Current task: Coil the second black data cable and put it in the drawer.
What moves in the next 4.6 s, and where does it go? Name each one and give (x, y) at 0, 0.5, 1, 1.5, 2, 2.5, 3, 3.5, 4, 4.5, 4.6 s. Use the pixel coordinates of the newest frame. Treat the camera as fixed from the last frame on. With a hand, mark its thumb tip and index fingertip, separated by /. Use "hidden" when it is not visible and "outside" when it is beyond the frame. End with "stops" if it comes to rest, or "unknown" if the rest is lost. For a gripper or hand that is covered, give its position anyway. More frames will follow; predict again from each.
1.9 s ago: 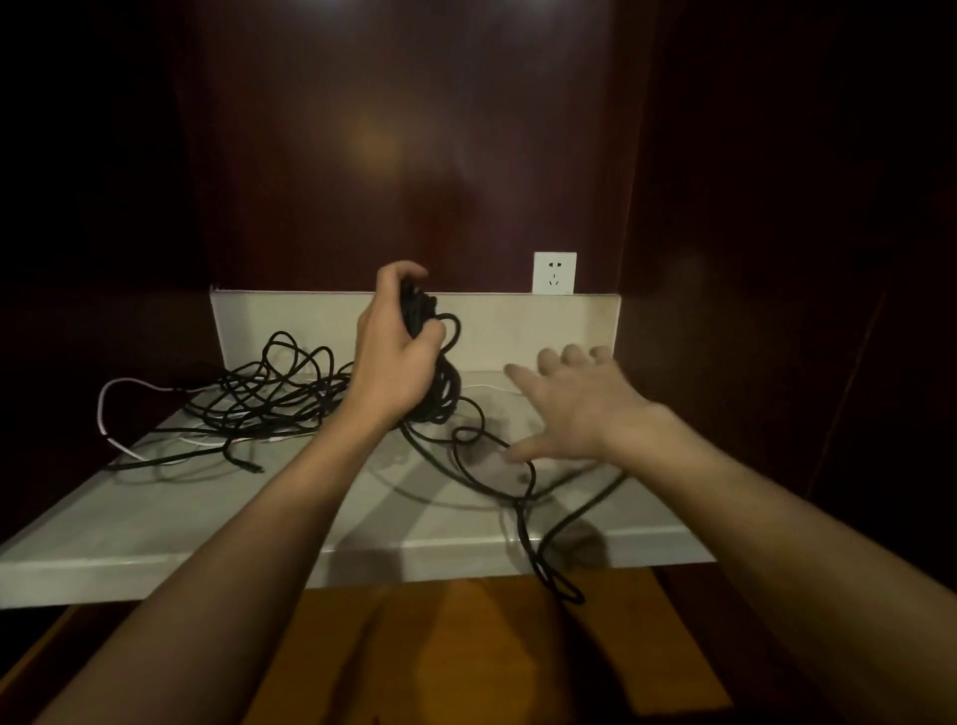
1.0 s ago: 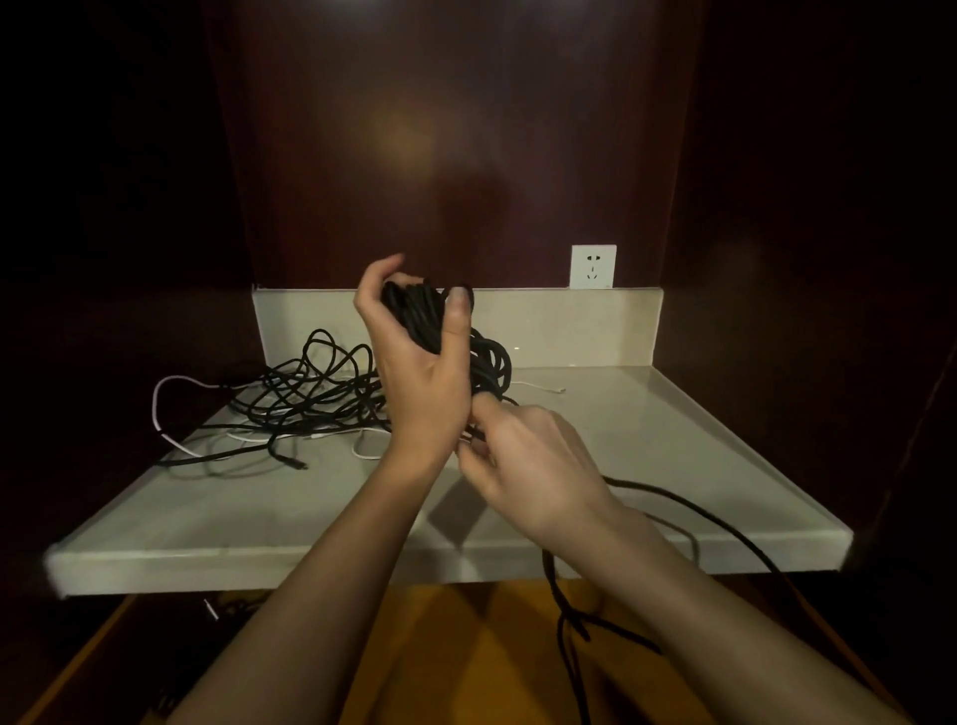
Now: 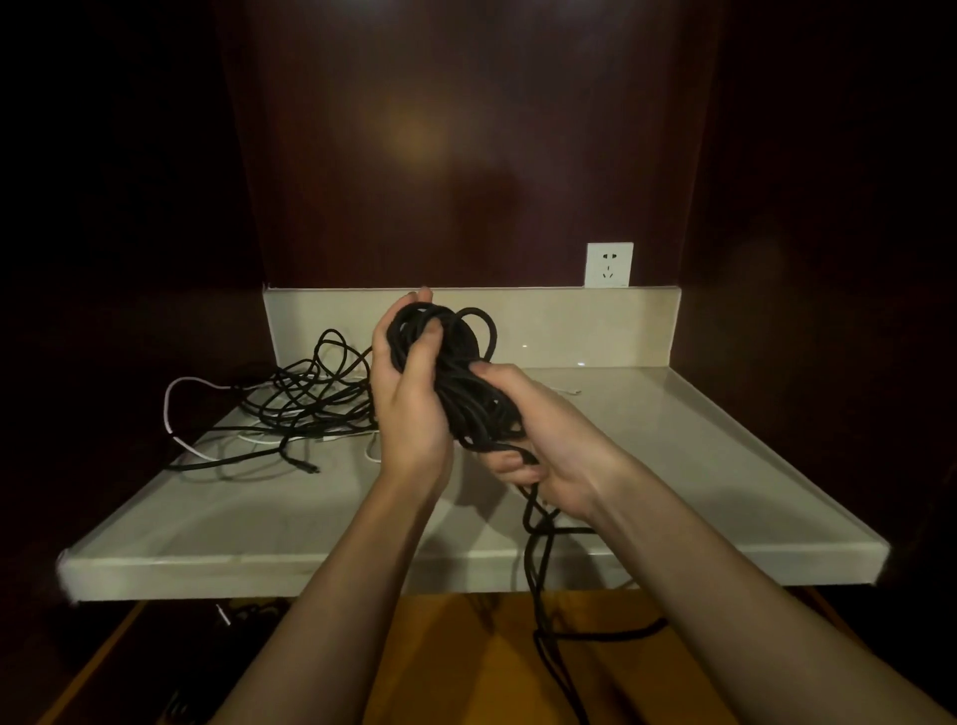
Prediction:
thick coiled black cable: (456, 381) (478, 388) (466, 398) (447, 383) (471, 429) (445, 321) (445, 383) (446, 467) (490, 378) (470, 326) (484, 326)
left hand: (438, 324)/(426, 300) (464, 370)/(479, 365) (469, 364)/(475, 373) (439, 345)/(424, 353) (467, 375)/(477, 389) (408, 291)/(407, 297) (435, 353)/(413, 331) (461, 421)/(451, 418) (469, 354)/(480, 352) (440, 311)/(466, 312) (453, 308)/(476, 309)
right hand: (471, 370)/(466, 401) (496, 385)/(476, 381) (499, 362)/(462, 367) (465, 449)/(460, 446) (450, 315)/(474, 364) (441, 386)/(416, 417) (470, 428)/(481, 450) (473, 410)/(485, 398) (466, 359)/(474, 321) (462, 401)/(460, 412) (457, 409)/(451, 411)

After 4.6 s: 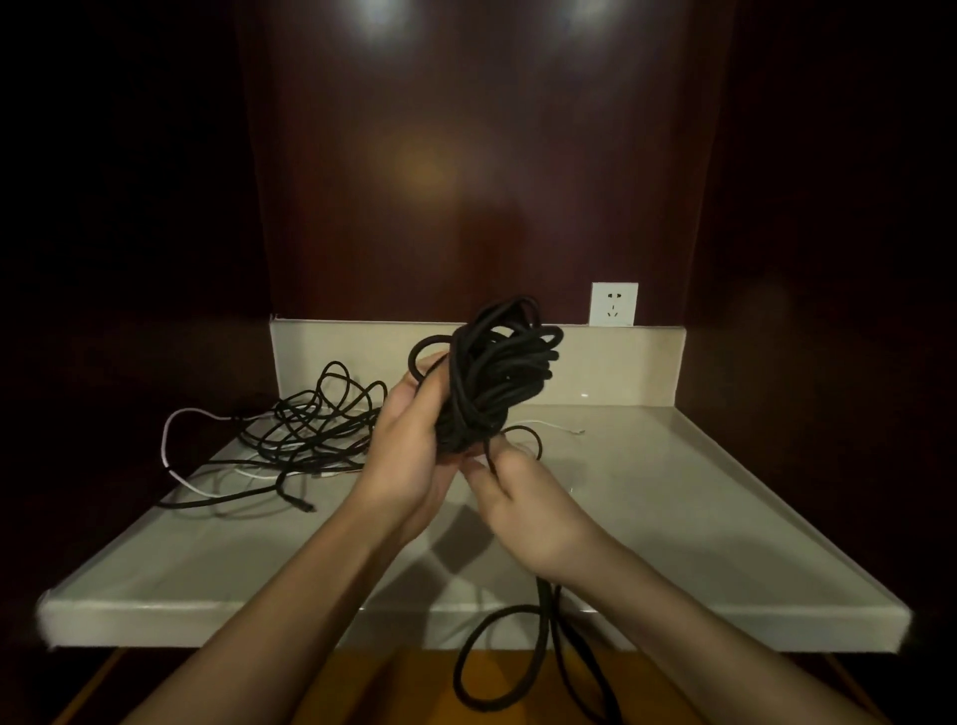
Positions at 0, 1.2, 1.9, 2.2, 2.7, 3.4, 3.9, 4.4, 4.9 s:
thick coiled black cable: (490, 371) (553, 505) (536, 398) (552, 399) (571, 540) (544, 422) (532, 427) (528, 457) (510, 471)
left hand: (461, 355)/(483, 354) (562, 457)/(572, 473) (499, 371)/(501, 371) (524, 383)/(498, 357) (576, 480)/(561, 466) (520, 414)/(543, 385) (494, 406)/(480, 399) (500, 440)/(489, 412) (487, 460)/(483, 424)
right hand: (460, 454)/(454, 455) (592, 425)/(588, 399) (527, 477)/(513, 497) (532, 532)/(519, 556) (607, 486)/(628, 471) (577, 445)/(556, 461) (516, 513)/(503, 540) (550, 550)/(544, 557) (564, 544)/(564, 555)

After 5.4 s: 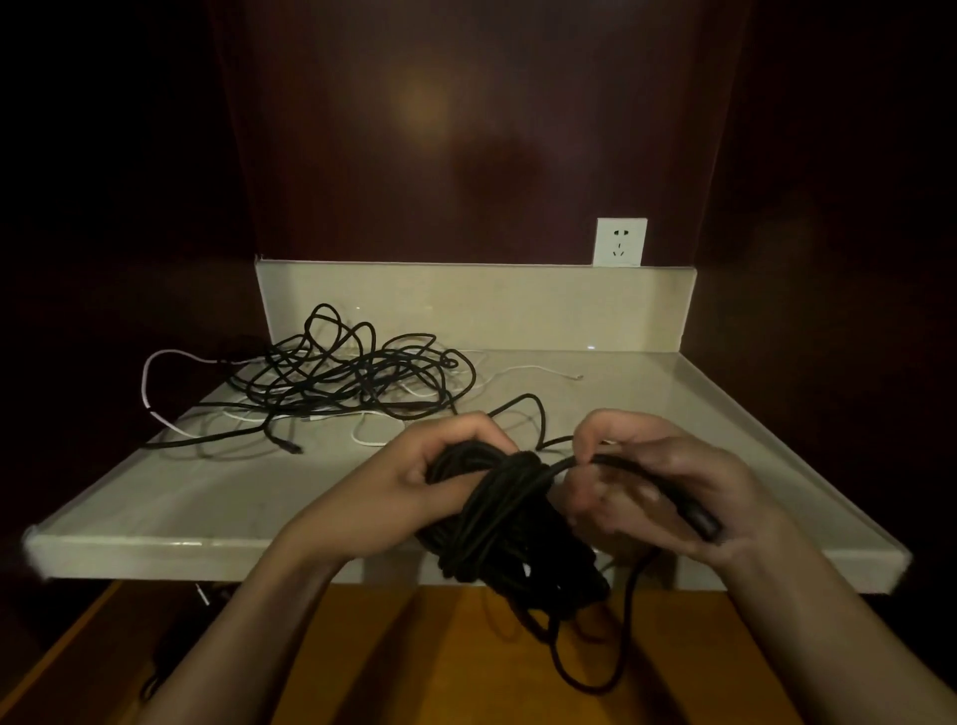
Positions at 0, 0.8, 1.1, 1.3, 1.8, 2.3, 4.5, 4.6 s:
thick coiled black cable: (508, 523) (440, 440) (436, 451) (423, 454) (437, 466) (422, 467) (458, 431) (460, 438)
left hand: (510, 471)/(520, 469) (482, 453)/(504, 453) (492, 480)/(496, 470) (486, 475)/(481, 470) (455, 493)/(471, 476) (447, 478)/(459, 457) unknown
right hand: (594, 458)/(556, 463) (544, 449)/(503, 435) (519, 463)/(502, 433) (508, 470)/(492, 432) (512, 412)/(500, 460) (482, 425)/(460, 441) (506, 389)/(525, 384) (507, 393)/(508, 366)

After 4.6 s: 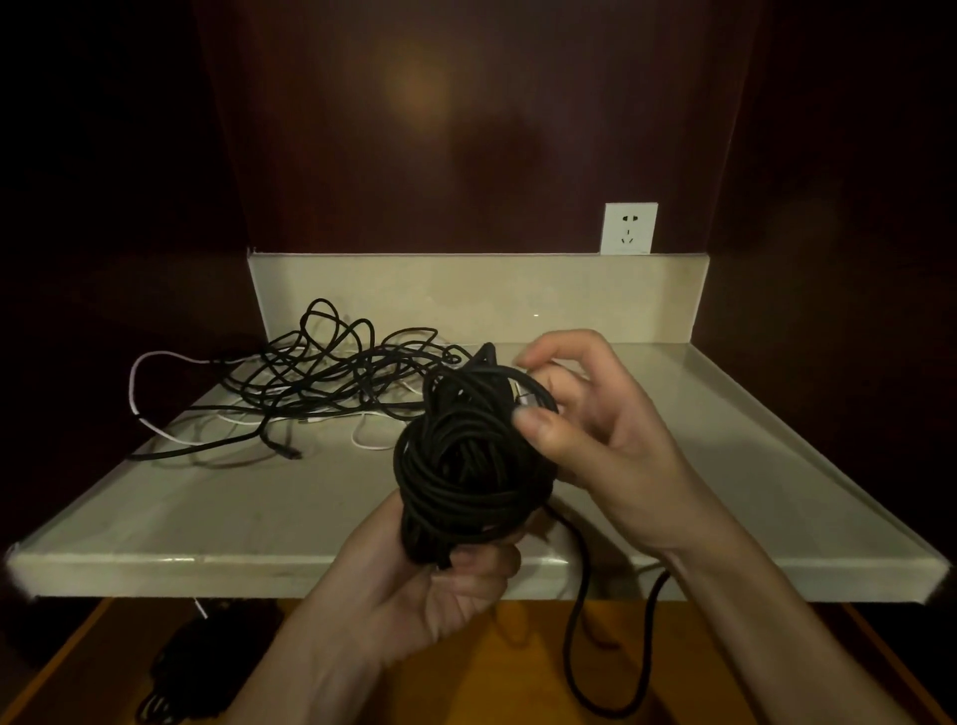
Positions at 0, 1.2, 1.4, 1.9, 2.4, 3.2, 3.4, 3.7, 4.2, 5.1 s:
thick coiled black cable: (470, 457) (469, 418) (451, 407) (414, 383) (370, 395) (328, 444) (338, 516) (274, 633) (253, 722) (328, 642)
right hand: (521, 407)/(521, 375) (528, 366)/(516, 372) (542, 356)/(528, 371) (463, 391)/(472, 402) (495, 373)/(489, 369) (454, 414)/(455, 428) (418, 461)/(401, 486) (331, 618)/(336, 587) outside/(304, 682) (349, 679)/(353, 629)

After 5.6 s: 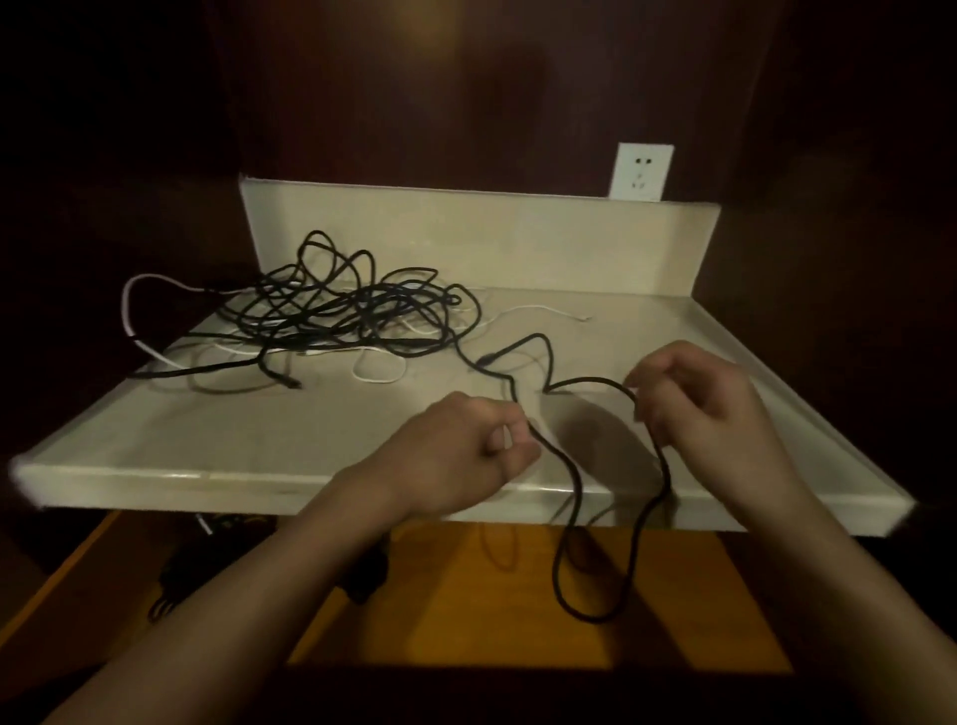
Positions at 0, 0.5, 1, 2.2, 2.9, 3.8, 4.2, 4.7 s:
black cable with silver plug: (538, 437) (544, 413) (547, 350) (513, 275) (444, 370) (472, 345) (445, 327) (434, 281)
left hand: (544, 446)/(531, 458) (529, 378)/(543, 392) (541, 336)/(546, 331) (519, 229)/(561, 214) (342, 108)/(413, 96) (484, 340)/(572, 282) (427, 291)/(455, 249) (438, 198)/(448, 172)
right hand: (635, 372)/(623, 385) (563, 384)/(561, 387) (570, 364)/(614, 293) (545, 267)/(555, 290) (475, 424)/(468, 449) (549, 291)/(531, 278) (491, 356)/(479, 368) (445, 417)/(446, 443)

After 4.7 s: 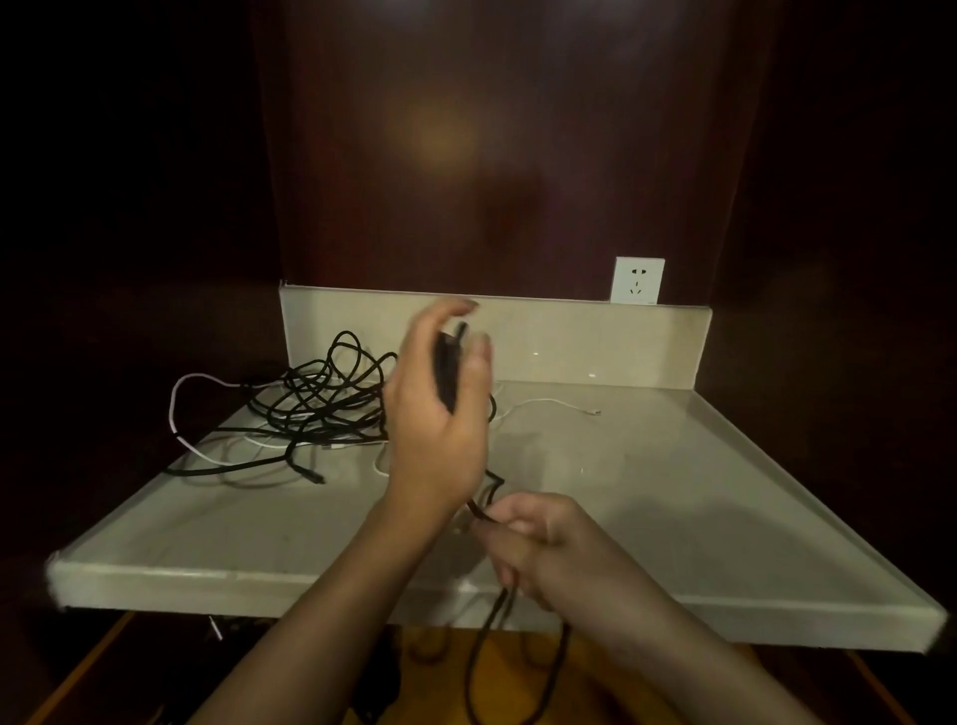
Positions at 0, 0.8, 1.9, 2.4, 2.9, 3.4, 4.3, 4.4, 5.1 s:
black cable with silver plug: (453, 381) (501, 460) (487, 311) (485, 312) (471, 326) (526, 334) (557, 448) (554, 448) (542, 337)
left hand: (472, 333)/(478, 310) (498, 481)/(538, 480) (479, 263)/(484, 264) (487, 275)/(492, 271) (460, 269)/(485, 268) (534, 309)/(564, 283) (574, 480)/(571, 438) (543, 466)/(564, 437) (542, 352)/(574, 351)
right hand: (471, 520)/(473, 547) (526, 431)/(536, 407) (571, 361)/(517, 421) (520, 392)/(535, 327) (531, 397)/(523, 408) (510, 477)/(517, 475) (592, 413)/(590, 412) (595, 420)/(589, 417) (590, 363)/(590, 342)

